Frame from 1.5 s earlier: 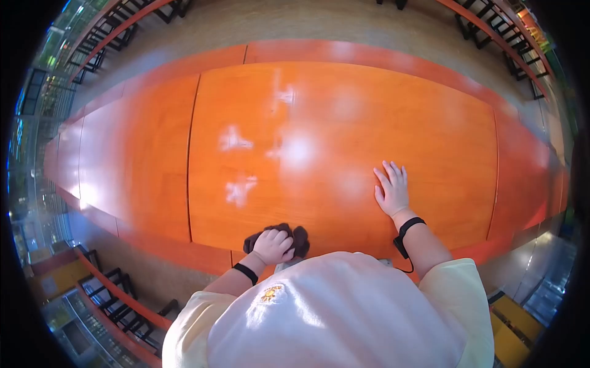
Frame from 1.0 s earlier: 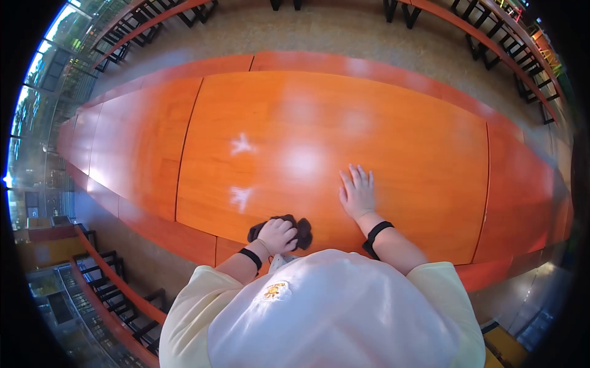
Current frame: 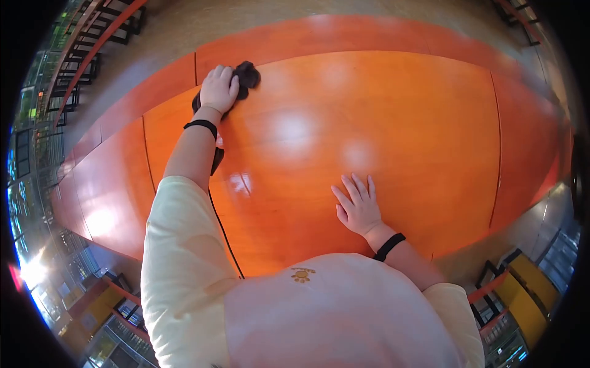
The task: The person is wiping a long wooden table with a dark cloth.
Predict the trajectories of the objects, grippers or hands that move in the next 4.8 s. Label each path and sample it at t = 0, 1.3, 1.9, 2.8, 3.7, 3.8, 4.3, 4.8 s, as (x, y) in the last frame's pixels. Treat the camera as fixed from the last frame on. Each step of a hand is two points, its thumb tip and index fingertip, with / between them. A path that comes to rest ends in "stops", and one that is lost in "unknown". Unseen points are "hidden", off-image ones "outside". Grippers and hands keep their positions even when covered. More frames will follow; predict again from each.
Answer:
dark brown cloth: (229, 86) (284, 192) (257, 77) (332, 276) (286, 99) (278, 82) (299, 103) (316, 265)
left hand: (237, 75)/(232, 69) (302, 192)/(295, 187) (271, 64)/(262, 65) (341, 273)/(335, 271) (298, 85)/(289, 84) (288, 64)/(279, 65) (312, 92)/(303, 89) (327, 269)/(323, 264)
right hand: (340, 203)/(335, 185) (348, 204)/(344, 188) (339, 205)/(334, 188) (447, 193)/(451, 183) (436, 190)/(447, 173) stops

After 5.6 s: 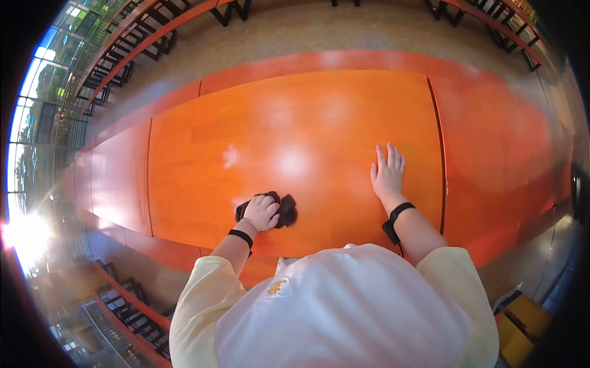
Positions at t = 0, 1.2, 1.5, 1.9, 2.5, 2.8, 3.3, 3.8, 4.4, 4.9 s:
dark brown cloth: (268, 210) (270, 127) (269, 235) (298, 241) (302, 209) (294, 141) (270, 86) (349, 99) (306, 118) (258, 127)
left hand: (277, 213)/(275, 203) (280, 123)/(276, 122) (280, 245)/(275, 242) (309, 248)/(308, 247) (313, 213)/(313, 204) (305, 140)/(305, 135) (271, 69)/(264, 74) (357, 83)/(349, 84) (300, 100)/(296, 108) (262, 112)/(256, 117)

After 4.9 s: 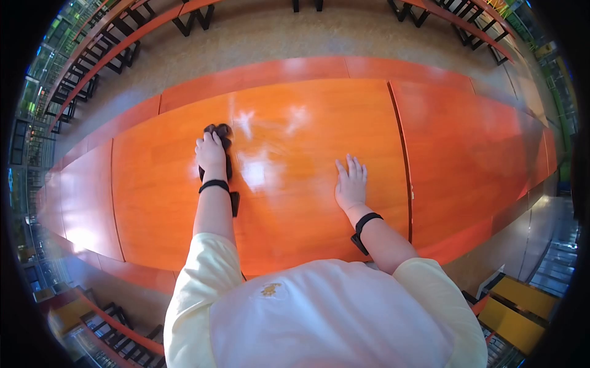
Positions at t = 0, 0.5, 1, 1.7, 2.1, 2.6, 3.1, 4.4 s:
dark brown cloth: (216, 147) (291, 215) (305, 251) (256, 135) (313, 226) (277, 180) (357, 253) (306, 229)
left hand: (219, 132)/(214, 136) (294, 209)/(287, 209) (308, 240)/(301, 241) (260, 113)/(254, 116) (330, 227)/(324, 221) (286, 164)/(279, 166) (372, 247)/(366, 248) (299, 219)/(292, 224)
right hand: (342, 176)/(339, 159) (336, 175)/(334, 162) (406, 178)/(410, 161) stops

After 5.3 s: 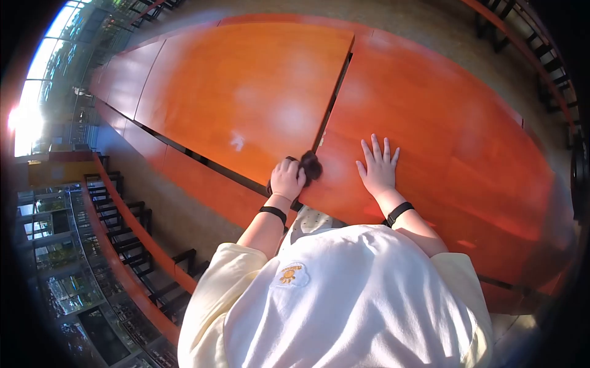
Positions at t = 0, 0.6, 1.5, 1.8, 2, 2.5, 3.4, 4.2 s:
dark brown cloth: (296, 175) (252, 123) (286, 148) (303, 166) (290, 144) (264, 82) (294, 123) (264, 58)
left hand: (303, 169)/(300, 163) (252, 111)/(248, 110) (295, 143)/(291, 139) (311, 160)/(307, 155) (295, 134)/(290, 133) (268, 70)/(264, 72) (305, 131)/(299, 118) (268, 53)/(271, 48)

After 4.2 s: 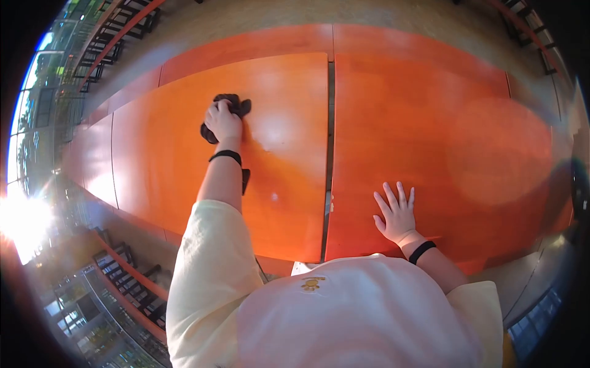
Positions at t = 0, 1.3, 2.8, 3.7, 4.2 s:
dark brown cloth: (226, 116) (323, 67) (264, 88) (250, 142) (274, 152)
left hand: (227, 108)/(228, 101) (332, 65)/(336, 51) (273, 86)/(279, 75) (256, 135)/(260, 124) (281, 159)/(284, 138)

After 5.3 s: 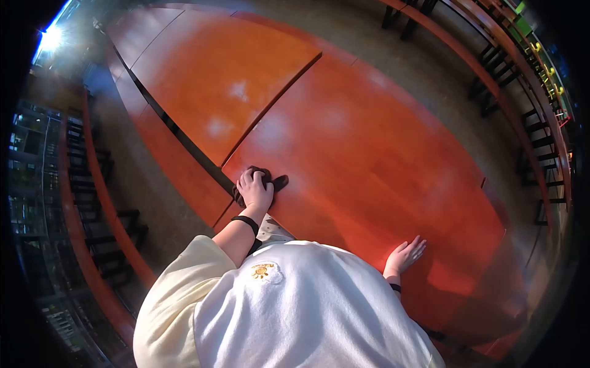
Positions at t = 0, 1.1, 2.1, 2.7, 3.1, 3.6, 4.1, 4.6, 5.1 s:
dark brown cloth: (258, 186) (236, 149) (243, 158) (314, 193) (299, 151) (261, 126) (320, 142) (359, 176) (316, 116)
left hand: (267, 182)/(260, 172) (245, 142)/(240, 135) (250, 148)/(245, 142) (321, 206)/(328, 199) (312, 158)/(313, 150) (272, 121)/(270, 115) (328, 145)/(332, 136) (368, 185)/(375, 177) (328, 113)/(326, 107)

